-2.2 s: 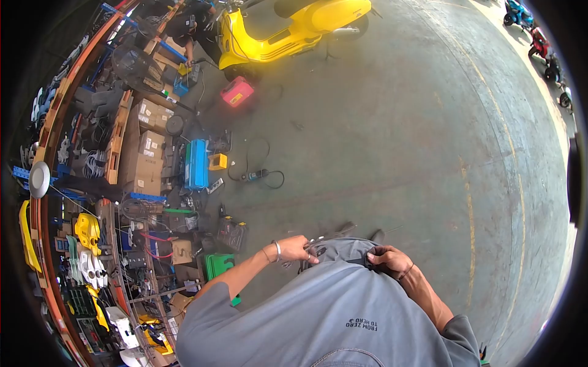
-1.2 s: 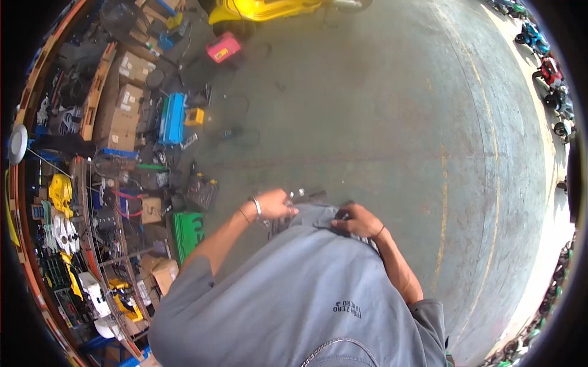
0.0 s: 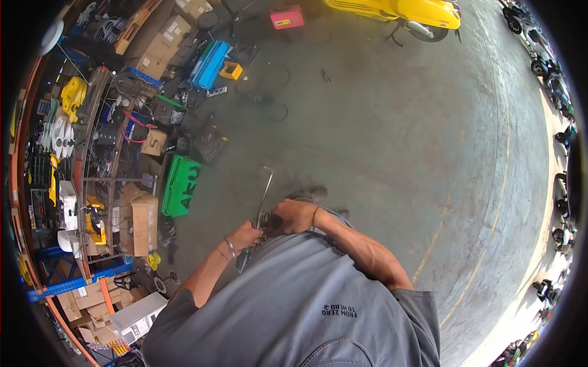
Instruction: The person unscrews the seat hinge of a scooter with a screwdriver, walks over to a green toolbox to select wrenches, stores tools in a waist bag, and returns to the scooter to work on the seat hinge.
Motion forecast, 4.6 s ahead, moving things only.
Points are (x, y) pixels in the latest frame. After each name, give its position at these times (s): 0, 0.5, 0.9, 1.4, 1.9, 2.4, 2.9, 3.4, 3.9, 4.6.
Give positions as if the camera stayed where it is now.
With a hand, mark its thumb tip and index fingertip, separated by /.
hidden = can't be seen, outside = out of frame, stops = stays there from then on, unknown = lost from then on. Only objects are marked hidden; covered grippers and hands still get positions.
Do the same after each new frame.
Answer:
long screwdriver with green and black handle: (256, 220) (258, 213) (260, 209) (265, 203) (269, 199) (299, 199) (292, 196) (282, 200) (304, 207) (339, 198)
silver combination wrench: (255, 229) (258, 222) (260, 222) (264, 216) (264, 209) (292, 199) (286, 201) (279, 203) (300, 209) (335, 199)
left hand: (265, 234)/(271, 233) (268, 229)/(271, 230) (270, 226)/(273, 228) (273, 220)/(275, 224) (277, 221)/(277, 223) (292, 221)/(290, 215) (277, 218)/(286, 216) (282, 220)/(282, 217) (301, 230)/(305, 219) (340, 216)/(338, 206)
right hand: (274, 235)/(281, 224) (279, 231)/(279, 220) (280, 229)/(281, 221) (283, 224)/(289, 215) (286, 219)/(287, 214) (313, 230)/(305, 224) (304, 224)/(304, 220) (309, 218)/(311, 216) (330, 248)/(329, 236) (398, 264)/(402, 257)

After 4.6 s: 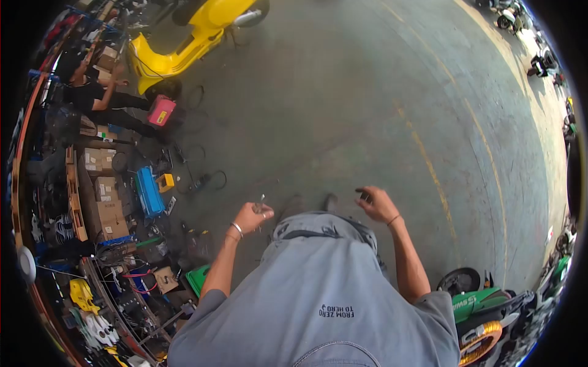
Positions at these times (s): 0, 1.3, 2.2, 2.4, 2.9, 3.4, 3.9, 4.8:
long screwdriver with green and black handle: (260, 206) (398, 47) (511, 138) (528, 149) (548, 192) (547, 219) (552, 243) (546, 279)
silver combination wrench: (258, 210) (397, 49) (511, 136) (528, 149) (547, 193) (548, 217) (553, 241) (547, 278)
left hand: (272, 218)/(269, 212) (405, 50)/(398, 54) (513, 141)/(507, 136) (530, 155)/(523, 152) (549, 196)/(543, 193) (549, 220)/(546, 216) (552, 245)/(552, 242) (546, 276)/(546, 274)
right hand: (359, 204)/(359, 194) (434, 207)/(429, 212) (501, 222)/(498, 221) (515, 220)/(513, 219) (530, 243)/(527, 245) (532, 269)/(529, 269) (536, 272)/(534, 271) (531, 301)/(530, 300)

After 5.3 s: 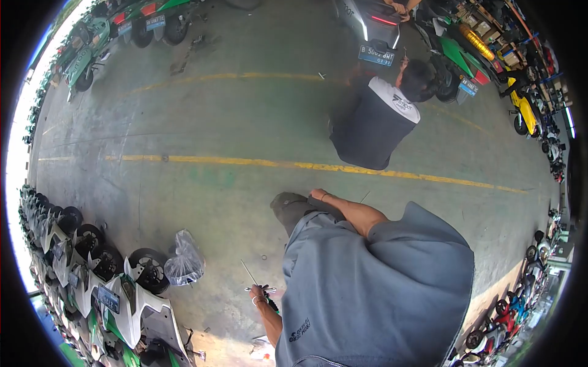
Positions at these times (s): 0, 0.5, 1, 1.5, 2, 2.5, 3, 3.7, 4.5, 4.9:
long screwdriver with green and black handle: (258, 286) (197, 255) (145, 223) (99, 202) (82, 195) (81, 201) (59, 193) (54, 181) (45, 130) (45, 108)
silver combination wrench: (260, 290) (197, 264) (135, 230) (99, 204) (82, 196) (81, 204) (60, 194) (54, 183) (45, 130) (45, 107)
left hand: (254, 285)/(261, 285) (195, 257)/(203, 261) (143, 228)/(149, 232) (98, 198)/(101, 201) (81, 192)/(83, 195) (80, 201)/(82, 202) (59, 193)/(60, 193) (54, 181)/(55, 183) (45, 129)/(45, 129) (45, 107)/(46, 107)
right hand: (309, 197)/(311, 197) (234, 174)/(239, 174) (167, 143)/(171, 145) (127, 150)/(129, 153) (99, 142)/(102, 143) (78, 143)/(81, 143) (63, 152)/(65, 152) (54, 141)/(56, 141) (51, 121)/(52, 121) (45, 105)/(45, 107)

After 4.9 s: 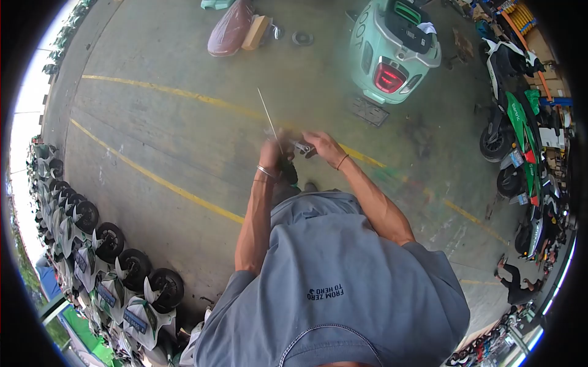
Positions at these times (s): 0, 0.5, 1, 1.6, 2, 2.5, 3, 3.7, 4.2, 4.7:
long screwdriver with green and black handle: (277, 139) (253, 16) outside outside outside outside outside outside outside outside
silver combination wrench: (290, 141) (269, 17) outside outside outside outside hidden hidden hidden hidden
left hand: (281, 130)/(290, 134) (263, 16)/(272, 16) outside outside outside outside outside outside outside outside
right hand: (305, 134)/(297, 142) (274, 18)/(271, 19) outside outside outside outside outside outside outside outside

